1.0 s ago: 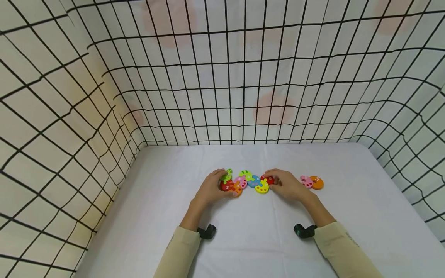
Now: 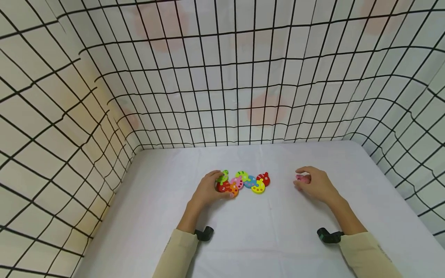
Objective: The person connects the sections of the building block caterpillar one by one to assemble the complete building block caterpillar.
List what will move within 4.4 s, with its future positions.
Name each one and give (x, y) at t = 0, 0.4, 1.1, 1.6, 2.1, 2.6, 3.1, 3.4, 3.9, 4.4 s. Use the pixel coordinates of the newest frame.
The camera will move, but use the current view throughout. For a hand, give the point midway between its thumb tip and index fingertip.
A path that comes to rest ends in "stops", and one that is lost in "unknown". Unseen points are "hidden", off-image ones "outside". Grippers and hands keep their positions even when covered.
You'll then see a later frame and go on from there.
pink dotted caterpillar block: (303, 178) (302, 181) (296, 183) (289, 181) (284, 177) (278, 172) (271, 171) stops
right hand: (297, 177) (299, 181) (295, 185) (290, 181) (286, 178) (280, 172) (272, 171) (270, 172) (269, 174) (276, 174)

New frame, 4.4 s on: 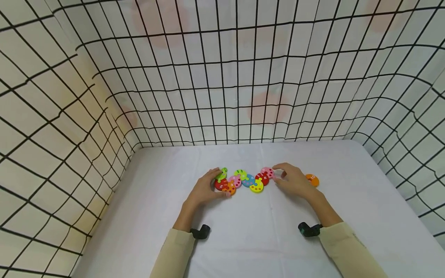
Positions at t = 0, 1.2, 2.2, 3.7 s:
orange caterpillar end block: (313, 180) (312, 182) (304, 179) (278, 180)
right hand: (277, 173) (312, 182) (303, 180) (278, 180)

